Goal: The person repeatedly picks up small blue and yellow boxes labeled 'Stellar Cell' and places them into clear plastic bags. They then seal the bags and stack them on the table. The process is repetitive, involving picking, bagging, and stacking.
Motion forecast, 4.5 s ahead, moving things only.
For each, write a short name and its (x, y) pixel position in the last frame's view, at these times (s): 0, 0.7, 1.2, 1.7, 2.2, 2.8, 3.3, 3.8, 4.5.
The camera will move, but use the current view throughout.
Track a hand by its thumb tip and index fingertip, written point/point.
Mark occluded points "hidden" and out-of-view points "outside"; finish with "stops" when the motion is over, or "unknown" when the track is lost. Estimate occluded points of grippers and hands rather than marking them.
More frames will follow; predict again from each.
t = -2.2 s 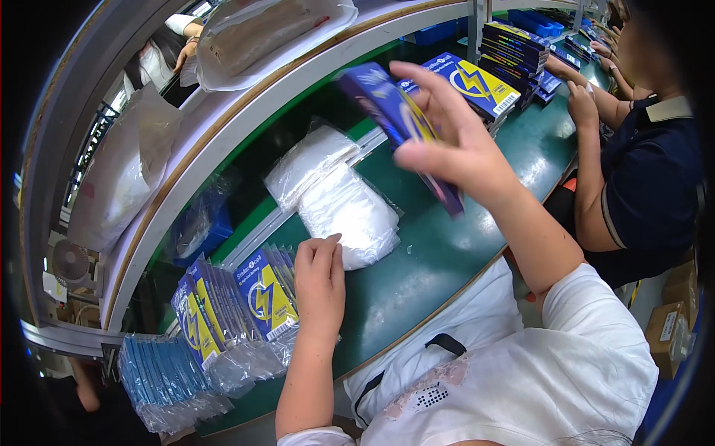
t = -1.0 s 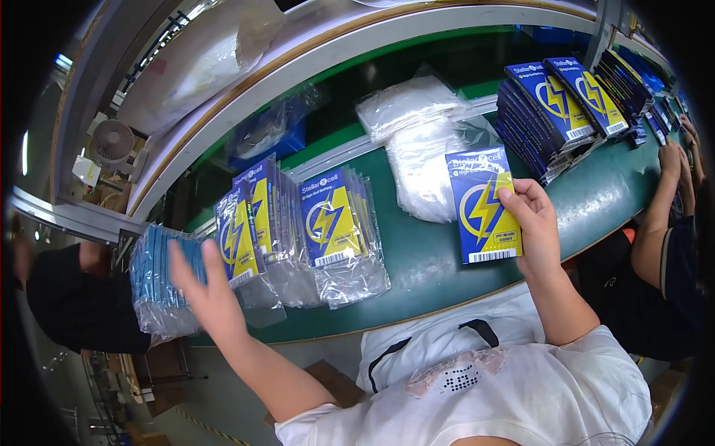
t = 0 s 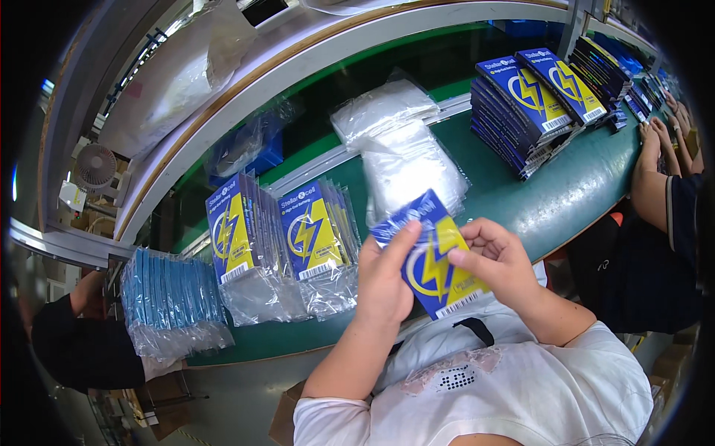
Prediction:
blue and yellow Stellar Cell box: (430, 256) (414, 213) (464, 198) (372, 206) (317, 235) stops
blue and yellow Stellar Cell box: (563, 85) (563, 85) (563, 85) (563, 85) (563, 85) (504, 216) (456, 242) (438, 217) (495, 206)
clear plastic bag: (411, 217) (397, 185) (473, 218) (371, 226) (319, 254) stops
clear plastic bag: hidden hidden hidden hidden (428, 171) (426, 170) (417, 177) (426, 177) (494, 227)
left hand: (408, 221)/(416, 207) (394, 223)/(414, 214) (462, 265)/(469, 237) (364, 260)/(338, 208) (402, 250)/(382, 204) (413, 210)/(416, 192) (400, 216)/(399, 204) (404, 226)/(394, 203) (439, 246)/(458, 233)
right hand: (450, 259)/(448, 228) (459, 280)/(460, 267) (514, 226)/(499, 206) (432, 313)/(402, 273) (544, 74)/(563, 48) (503, 183)/(473, 202) (463, 224)/(436, 203) (450, 210)/(454, 210) (499, 232)/(488, 213)

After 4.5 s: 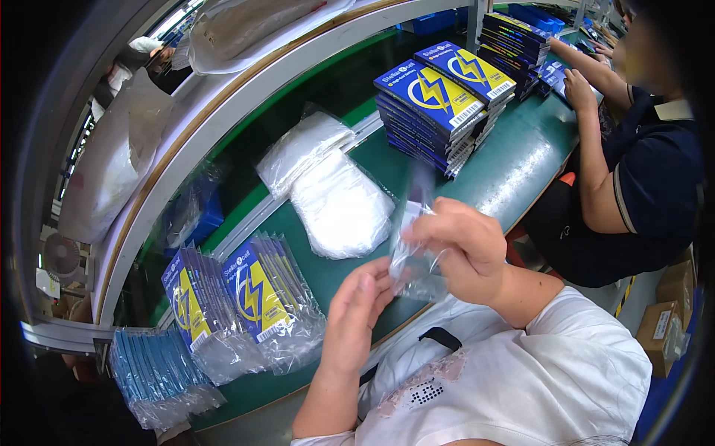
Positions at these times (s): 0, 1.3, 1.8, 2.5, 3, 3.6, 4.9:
blue and yellow Stellar Cell box: (413, 223) (251, 289) (251, 289) (251, 289) (251, 289) (251, 289) hidden
blue and yellow Stellar Cell box: (430, 95) (402, 120) (410, 277) (389, 272) (368, 271) (443, 256) (247, 297)
blue and yellow Stellar Cell box: hidden hidden (434, 101) (434, 101) (434, 101) (434, 101) (453, 179)
clear plastic bag: (414, 245) (258, 306) (258, 306) (258, 306) (258, 306) (258, 306) hidden
clear plastic bag: (342, 209) (343, 204) (344, 206) (344, 208) (343, 237) (427, 271) (256, 313)
clear plastic bag: hidden hidden hidden hidden hidden (353, 200) (339, 206)
left hand: (367, 277)/(389, 256) (350, 251)/(352, 237) (347, 255)/(347, 242) (336, 261)/(337, 245) (347, 262)/(341, 242) (349, 274)/(386, 266) (347, 250)/(346, 236)
right hand: (423, 248)/(400, 236) (417, 147)/(407, 108) (412, 243)/(388, 244) (389, 253)/(383, 233) (381, 261)/(389, 271) (412, 247)/(395, 246) (453, 139)/(411, 169)

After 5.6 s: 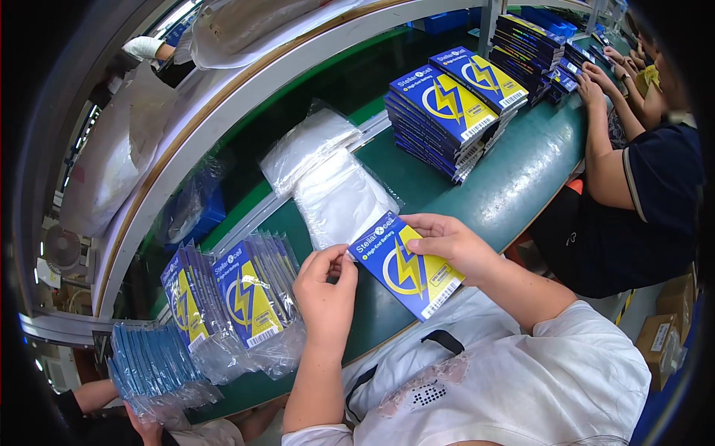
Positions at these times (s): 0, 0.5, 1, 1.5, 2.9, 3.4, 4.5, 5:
blue and yellow Stellar Cell box: (407, 265) (376, 306) (435, 245) (232, 293) (234, 284) (234, 284) (234, 284) hidden
blue and yellow Stellar Cell box: (479, 77) (479, 77) (479, 77) (479, 77) (426, 235) (409, 271) (436, 263) (217, 277)
clear plastic bag: (346, 209) (344, 281) (444, 268) (236, 306) (243, 302) (243, 302) (243, 302) hidden
clear plastic bag: hidden (347, 209) (347, 209) (347, 209) (343, 209) (346, 211) (430, 274) (229, 294)
left hand: (345, 258)/(341, 244) (366, 296)/(360, 278) (395, 305)/(414, 282) (255, 327)/(222, 293) (351, 253)/(349, 241) (338, 257)/(338, 249) (410, 298)/(420, 274) (264, 316)/(196, 288)
right hand: (407, 244)/(392, 228) (387, 306)/(390, 300) (446, 274)/(430, 260) (387, 361)/(350, 324) (423, 220)/(404, 228) (407, 254)/(387, 239) (432, 329)/(414, 332) (341, 334)/(311, 287)

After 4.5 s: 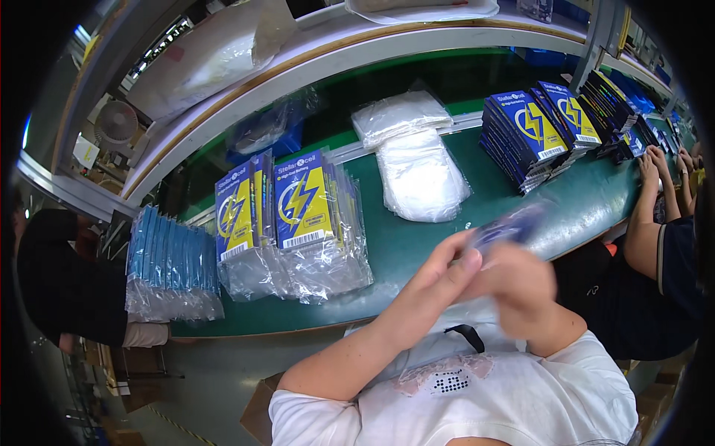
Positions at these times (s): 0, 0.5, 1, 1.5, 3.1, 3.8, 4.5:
blue and yellow Stellar Cell box: (505, 231) (297, 184) (298, 183) (297, 193) (299, 186) stops
blue and yellow Stellar Cell box: (530, 125) (530, 125) (530, 125) (530, 125) (439, 253) (451, 257) (412, 234)
clear plastic bag: (497, 240) (301, 204) stops
clear plastic bag: (421, 176) (421, 176) (421, 176) (421, 176) (421, 173) (421, 177) (383, 184)
bagged blue and yellow box: (235, 213) (235, 213) (244, 200) (241, 210) (252, 198) stops
left hand: (473, 257)/(479, 247) (325, 237)/(271, 185) (234, 197)/(237, 186) (226, 202)/(220, 195) (406, 219)/(409, 206) (401, 226)/(405, 210) (407, 221)/(409, 202)
right hand: (481, 293)/(471, 284) (401, 271)/(390, 219) (315, 202)/(331, 158) (340, 195)/(351, 145) (455, 228)/(430, 210) (455, 240)/(443, 213) (436, 256)/(435, 234)

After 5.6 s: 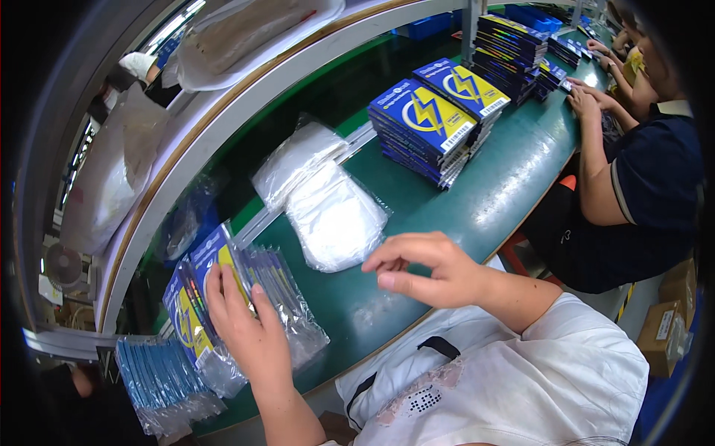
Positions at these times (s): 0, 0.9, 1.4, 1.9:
blue and yellow Stellar Cell box: (422, 115) (408, 184) (383, 294) (385, 281)
left hand: (252, 293)/(224, 268) (335, 268)/(342, 253) (325, 252)/(325, 243) (315, 254)/(315, 248)
right hand: (383, 280)/(371, 269) (399, 193)/(386, 167) (386, 278)/(353, 257) (384, 270)/(356, 244)

